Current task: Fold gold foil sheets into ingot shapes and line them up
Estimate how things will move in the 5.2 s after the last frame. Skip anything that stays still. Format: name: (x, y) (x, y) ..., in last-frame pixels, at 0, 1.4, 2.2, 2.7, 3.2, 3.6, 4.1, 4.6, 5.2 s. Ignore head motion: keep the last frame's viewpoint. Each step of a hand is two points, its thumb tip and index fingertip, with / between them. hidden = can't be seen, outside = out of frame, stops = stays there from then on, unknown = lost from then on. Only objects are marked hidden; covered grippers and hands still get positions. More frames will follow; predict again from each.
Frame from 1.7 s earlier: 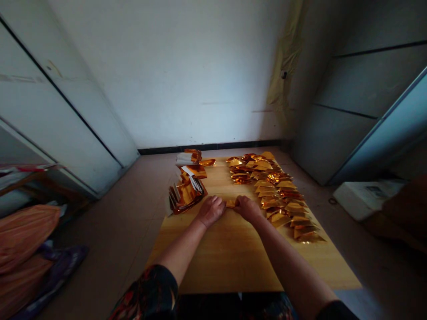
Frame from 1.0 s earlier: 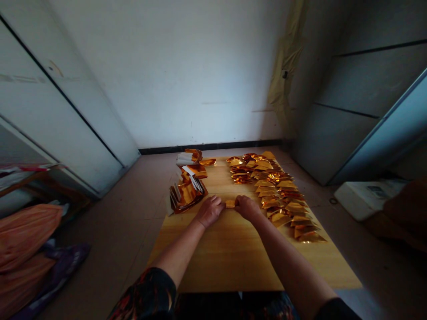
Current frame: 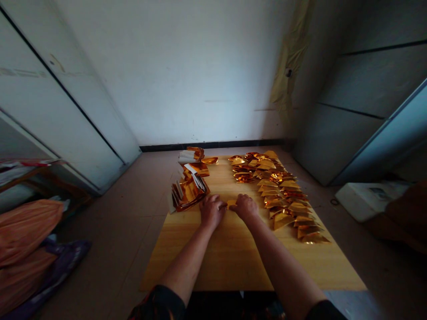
right hand: (231, 207)/(238, 201) (243, 206)/(241, 204) (240, 206)/(238, 203) (239, 208)/(237, 203) (240, 205)/(237, 202) stops

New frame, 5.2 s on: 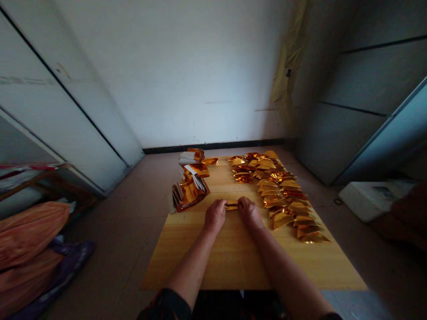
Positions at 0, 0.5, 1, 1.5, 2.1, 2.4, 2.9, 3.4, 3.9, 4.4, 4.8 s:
folded gold foil ingot: (232, 204) (232, 204) (233, 205) (232, 204) (231, 203) (230, 202) (230, 203) (229, 203) (229, 204) (230, 200) (243, 190)
left hand: (222, 206)/(228, 204) (223, 205)/(227, 202) (226, 206)/(228, 203) (223, 205)/(226, 203) (221, 208)/(225, 201) (221, 207)/(223, 200) (220, 207)/(221, 198) (218, 209)/(220, 203) (217, 207)/(221, 206) (218, 205)/(221, 205) (232, 193)/(235, 194)
right hand: (240, 204)/(238, 204) (241, 204)/(238, 205) (241, 203)/(238, 205) (240, 204)/(238, 206) (239, 206)/(238, 202) (240, 207)/(237, 200) (242, 207)/(237, 199) (242, 207)/(237, 200) (242, 206)/(236, 201) (244, 225)/(236, 225) (244, 224)/(238, 225)

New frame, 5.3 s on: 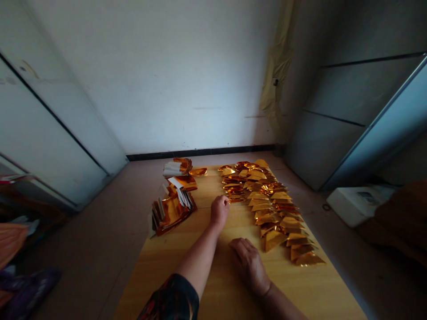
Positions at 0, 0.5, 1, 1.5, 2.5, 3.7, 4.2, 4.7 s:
gold foil sheet with white back: hidden hidden hidden hidden hidden (176, 201) (177, 198) (210, 223)
left hand: (225, 203)/(229, 203) (227, 200)/(230, 200) (228, 199)/(231, 201) (229, 198)/(232, 200) (186, 206)/(180, 201) (185, 201)/(185, 207) (181, 201)/(179, 216) (199, 222)/(202, 225)

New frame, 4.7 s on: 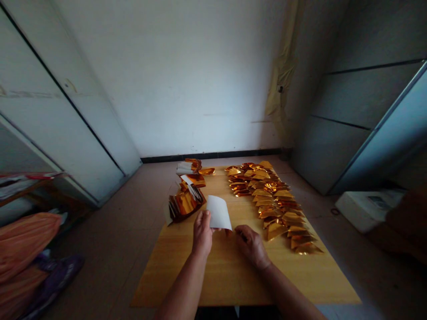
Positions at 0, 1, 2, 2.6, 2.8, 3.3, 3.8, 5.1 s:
gold foil sheet with white back: (218, 213) (226, 234) (227, 226) (223, 224) stops
left hand: (209, 211)/(211, 216) (214, 217)/(215, 208) (226, 243)/(231, 244) (219, 224)/(215, 210) (218, 223)/(214, 210) (217, 226)/(217, 213) (217, 228)/(219, 218) (219, 234)/(220, 223)
right hand: (238, 236)/(234, 234) (241, 238)/(236, 220) (245, 243)/(236, 238) (232, 217)/(230, 219) (231, 216)/(231, 218) (232, 215)/(233, 217) (231, 215)/(233, 216) (230, 231)/(230, 229)

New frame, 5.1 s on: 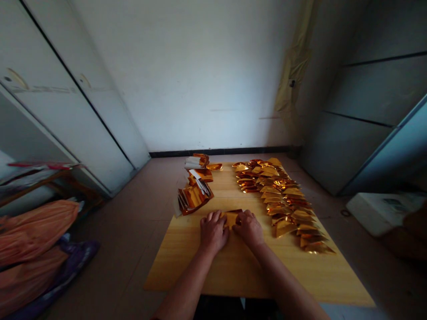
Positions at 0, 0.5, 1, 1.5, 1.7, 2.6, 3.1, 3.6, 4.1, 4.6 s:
gold foil sheet with white back: (232, 219) (232, 219) (232, 220) (232, 219) (235, 217) (233, 225) (237, 234) (236, 231) (237, 230) (239, 228)
left hand: (226, 227)/(228, 217) (220, 228)/(227, 217) (226, 229)/(227, 217) (227, 229)/(228, 216) (230, 222)/(235, 214) (236, 211)/(237, 210) (237, 221)/(238, 218) (235, 215)/(233, 219) (235, 216)/(233, 223) (235, 212)/(231, 223)
right hand: (238, 225)/(238, 224) (251, 223)/(244, 223) (244, 229)/(239, 225) (241, 226)/(239, 228) (241, 225)/(238, 227) (247, 223)/(238, 218) (247, 225)/(240, 222) (250, 222)/(242, 215) (243, 215)/(244, 214) (246, 214)/(244, 212)

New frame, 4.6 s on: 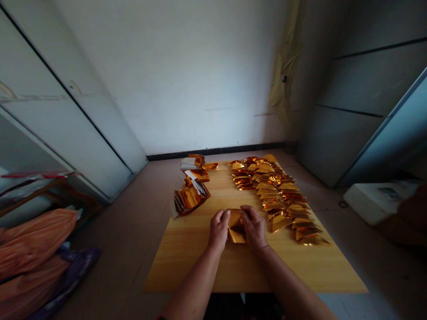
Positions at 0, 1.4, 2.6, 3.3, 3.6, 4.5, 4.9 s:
gold foil sheet with white back: (236, 226) (228, 214) (230, 219) (228, 222) (231, 216) stops
left hand: (230, 210)/(228, 221) (219, 203)/(222, 208) (222, 205)/(222, 212) (226, 205)/(225, 212) (223, 205)/(222, 199) (228, 225)/(233, 225) (223, 217)/(226, 209)
right hand: (242, 212)/(240, 209) (234, 218)/(237, 223) (235, 210)/(240, 220) (238, 208)/(238, 205) (239, 212)/(240, 207) (242, 226)/(237, 224) (241, 213)/(241, 211)

